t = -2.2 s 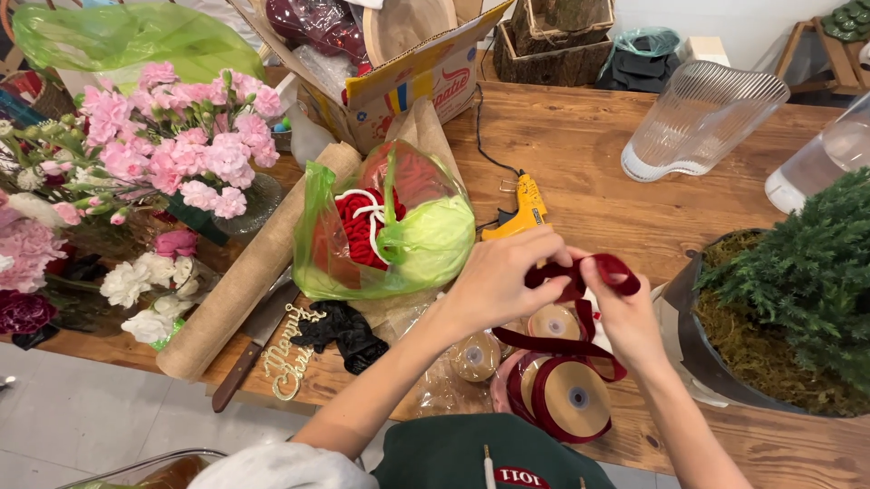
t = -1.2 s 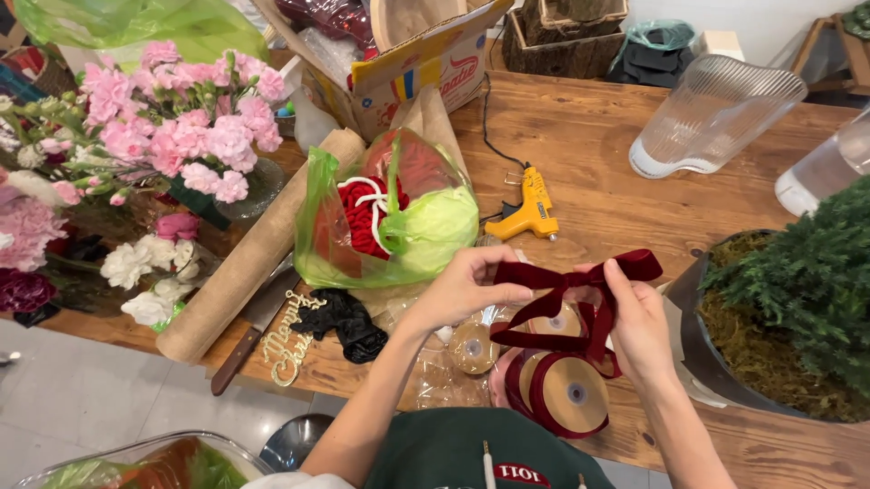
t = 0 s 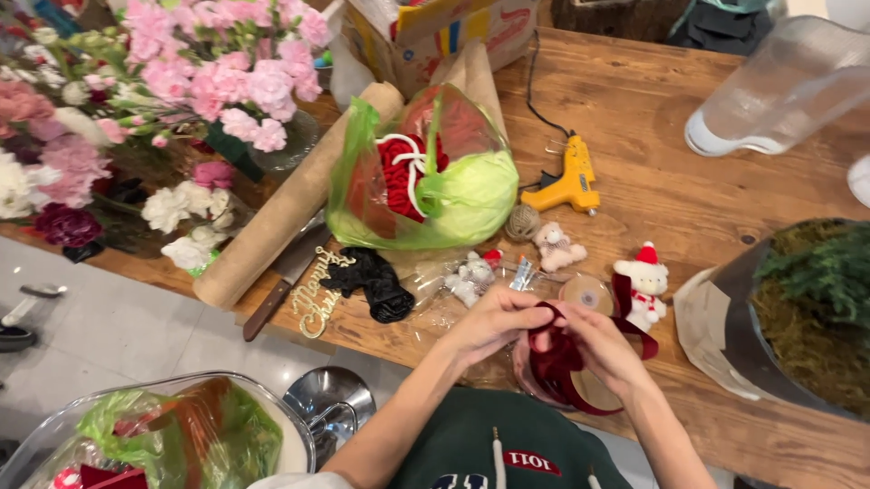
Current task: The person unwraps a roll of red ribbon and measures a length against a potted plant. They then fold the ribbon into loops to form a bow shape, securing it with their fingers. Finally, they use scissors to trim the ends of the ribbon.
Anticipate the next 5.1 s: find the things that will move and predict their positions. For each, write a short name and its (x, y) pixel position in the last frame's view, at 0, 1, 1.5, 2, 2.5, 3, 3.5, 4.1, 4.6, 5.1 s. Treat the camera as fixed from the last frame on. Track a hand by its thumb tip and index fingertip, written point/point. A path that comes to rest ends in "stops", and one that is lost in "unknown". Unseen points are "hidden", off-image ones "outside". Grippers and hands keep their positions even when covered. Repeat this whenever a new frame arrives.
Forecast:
dark red velvet ribbon bow: (555, 326) (606, 373) (781, 451) outside outside (831, 430) (840, 442) (798, 432) (740, 269) (660, 188)
scissors with light green handles: hidden hidden hidden outside outside outside outside outside (846, 431) outside
left hand: (550, 314)/(558, 323) (628, 395)/(615, 408) (807, 483)/(780, 476) outside/(864, 478) outside (835, 435)/(824, 431) (834, 443)/(823, 458) (803, 448)/(788, 419) (733, 300)/(736, 274) (647, 217)/(648, 198)
right hand: (556, 313)/(543, 305) (594, 351)/(589, 367) (781, 435)/(791, 443) outside outside outside outside outside (830, 451)/(842, 431) outside/(629, 471)

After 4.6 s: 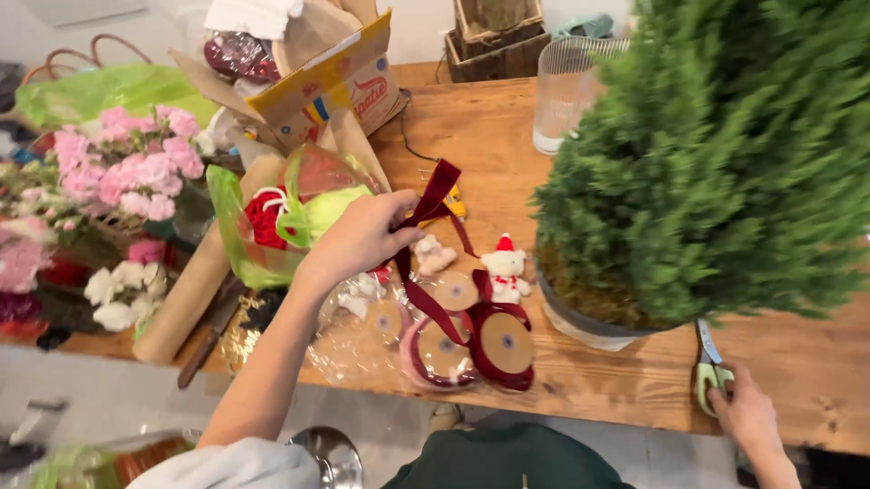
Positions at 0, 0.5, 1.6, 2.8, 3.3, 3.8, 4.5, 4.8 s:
dark red velvet ribbon bow: (426, 211) (374, 168) (340, 225) (315, 272) (326, 346) (328, 339) (338, 332) (344, 329)
scissors with light green handles: (708, 361) (454, 421) (405, 269) (423, 313) (415, 312) (413, 301) (416, 279) (428, 270)
left hand: (424, 234)/(430, 216) (370, 191)/(374, 178) (334, 233)/(342, 234) (337, 275)/(326, 296) (338, 329)/(330, 344) (391, 311)/(385, 304) (404, 320)/(409, 318) (403, 326)/(403, 330)
right hand: (713, 388)/(723, 367) (453, 441)/(457, 416) (404, 294)/(429, 284) (419, 347)/(442, 339) (417, 349)/(438, 340) (415, 335)/(436, 329) (421, 314)/(439, 303) (436, 307)/(453, 277)

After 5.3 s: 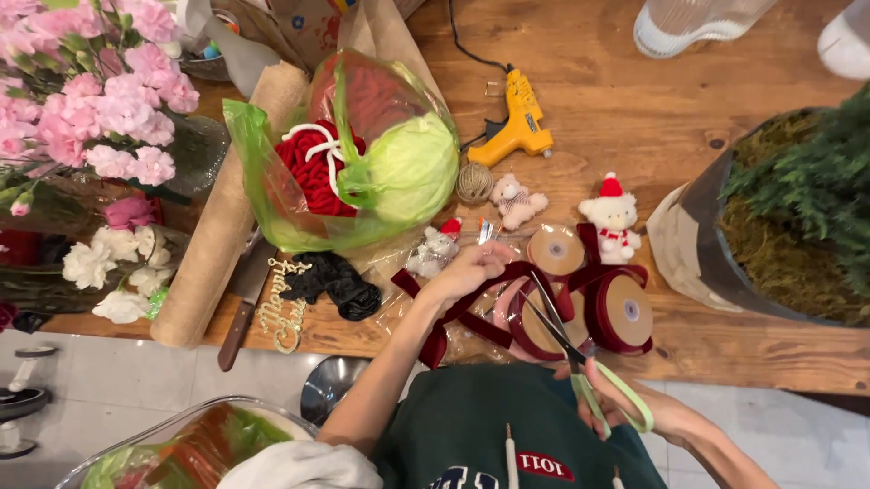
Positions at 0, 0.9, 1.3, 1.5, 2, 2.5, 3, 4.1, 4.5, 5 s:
dark red velvet ribbon bow: (442, 307) (434, 315) (431, 314) (431, 313) (433, 314) (434, 313) (435, 313) (434, 329) (449, 306) (655, 161)
scissors with light green handles: (578, 360) (516, 337) (512, 340) (514, 344) (518, 351) (520, 344) (520, 342) (544, 312) (543, 290) (553, 358)
left hand: (500, 271)/(513, 261) (499, 294)/(494, 283) (492, 303)/(485, 282) (493, 302)/(481, 279) (488, 299)/(471, 272) (490, 302)/(473, 275) (490, 293)/(473, 272) (452, 278)/(433, 279) (443, 319)/(434, 311) (553, 156)/(547, 155)
right hand: (583, 354)/(552, 380) (515, 340)/(489, 355) (510, 347)/(491, 362) (509, 352)/(497, 368) (510, 359)/(501, 372) (512, 352)/(502, 367) (514, 349)/(503, 363) (525, 333)/(540, 313) (555, 326)/(568, 298) (627, 199)/(584, 132)

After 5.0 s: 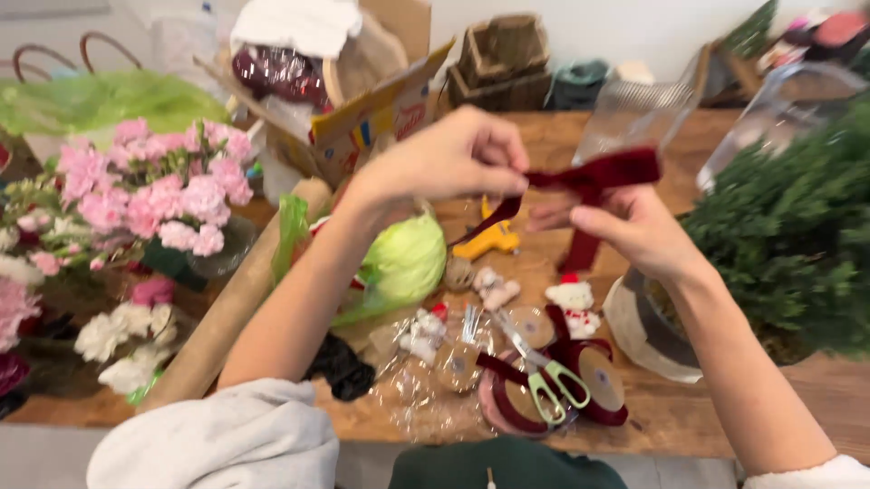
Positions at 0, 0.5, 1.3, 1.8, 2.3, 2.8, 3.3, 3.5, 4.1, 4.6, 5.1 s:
dark red velvet ribbon bow: (571, 181) (680, 59) (699, 92) (653, 146) (652, 94) (651, 55) (523, 158) (468, 251) (448, 350) (452, 351) (469, 340)
scissors with light green handles: (540, 367) (540, 367) (540, 367) (540, 367) (540, 367) (540, 367) (540, 367) (540, 367) (540, 367) (535, 363) (561, 358)
left hand: (522, 190)/(520, 189) (628, 71)/(620, 76) (661, 81)/(653, 82) (630, 158)/(626, 133) (649, 100)/(643, 98) (657, 56)/(640, 75) (524, 158)/(522, 161) (470, 252)/(467, 246) (447, 345)/(446, 323) (509, 379)/(505, 377) (503, 331)/(507, 333)
right hand: (566, 215)/(539, 186) (741, 55)/(723, 123) (666, 86)/(651, 134) (634, 148)/(647, 204) (620, 132)/(606, 160) (628, 146)/(573, 149) (538, 250)/(505, 260) (500, 320)/(487, 332) (501, 376)/(493, 378) (542, 367)/(537, 364) (553, 390)/(563, 373)

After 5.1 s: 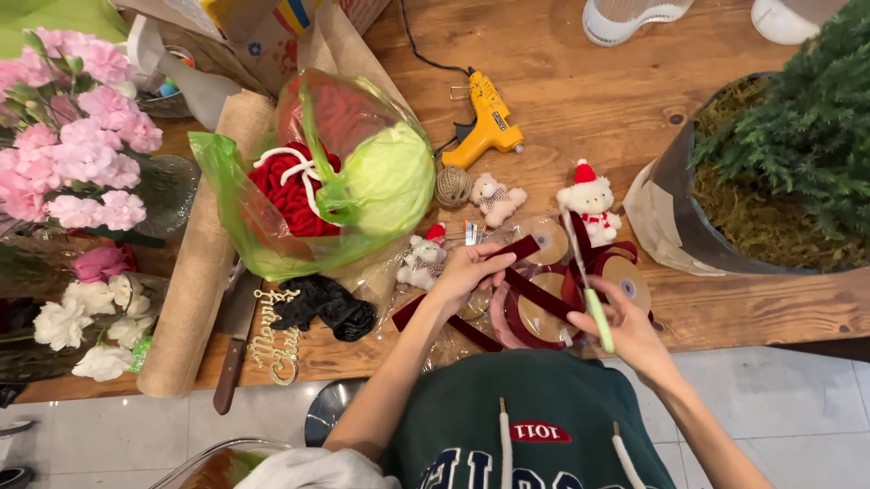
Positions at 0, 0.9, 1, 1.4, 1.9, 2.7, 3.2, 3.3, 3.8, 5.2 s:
scissors with light green handles: (587, 288) (536, 296) (537, 296) (541, 299) (541, 300) (544, 301) (542, 302) (543, 302) (542, 303) (543, 309)
left hand: (514, 260)/(519, 260) (518, 252)/(519, 254) (519, 252)/(519, 254) (520, 247)/(520, 250) (522, 239)/(523, 244) (525, 246)/(526, 251) (526, 248)/(526, 253) (526, 249)/(526, 255) (526, 254)/(525, 258) (523, 260)/(521, 265)
right hand: (576, 317)/(585, 292) (528, 317)/(521, 302) (529, 316)/(522, 303) (531, 317)/(525, 308) (533, 316)/(526, 309) (533, 317)/(528, 312) (532, 319)/(527, 313) (533, 317)/(527, 312) (532, 318)/(526, 313) (530, 321)/(525, 320)

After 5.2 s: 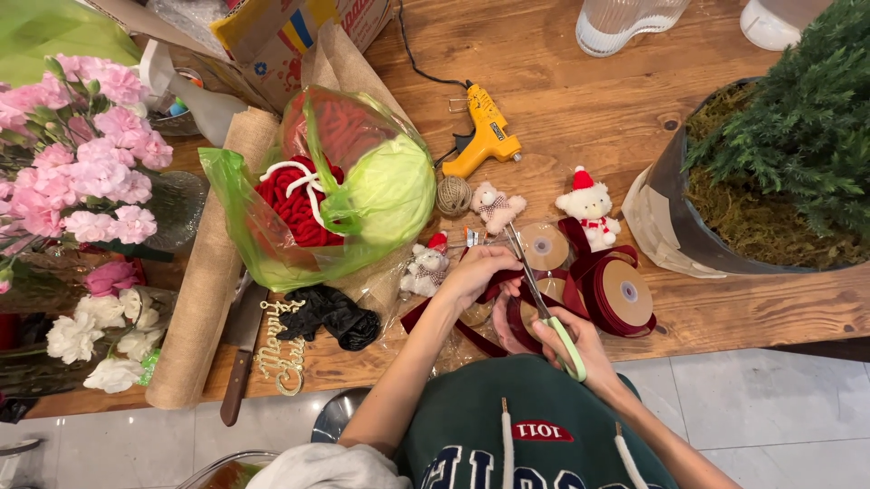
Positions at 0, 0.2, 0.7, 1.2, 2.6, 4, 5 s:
dark red velvet ribbon bow: (476, 291) (477, 291) (477, 290) (475, 290) (476, 292) (497, 285) (509, 287)
scissors with light green handles: (544, 312) (544, 313) (543, 314) (543, 316) (539, 313) (565, 247) (600, 245)
left hand: (524, 266)/(522, 270) (522, 265)/(521, 269) (519, 265)/(518, 269) (518, 266)/(518, 270) (517, 272)/(517, 278) (525, 239)/(536, 254) (523, 276)/(526, 276)
right hand: (533, 326)/(527, 325) (531, 329)/(530, 327) (530, 332)/(529, 326) (530, 336)/(531, 326) (532, 325)/(528, 335) (526, 277)/(546, 244) (555, 267)/(571, 244)

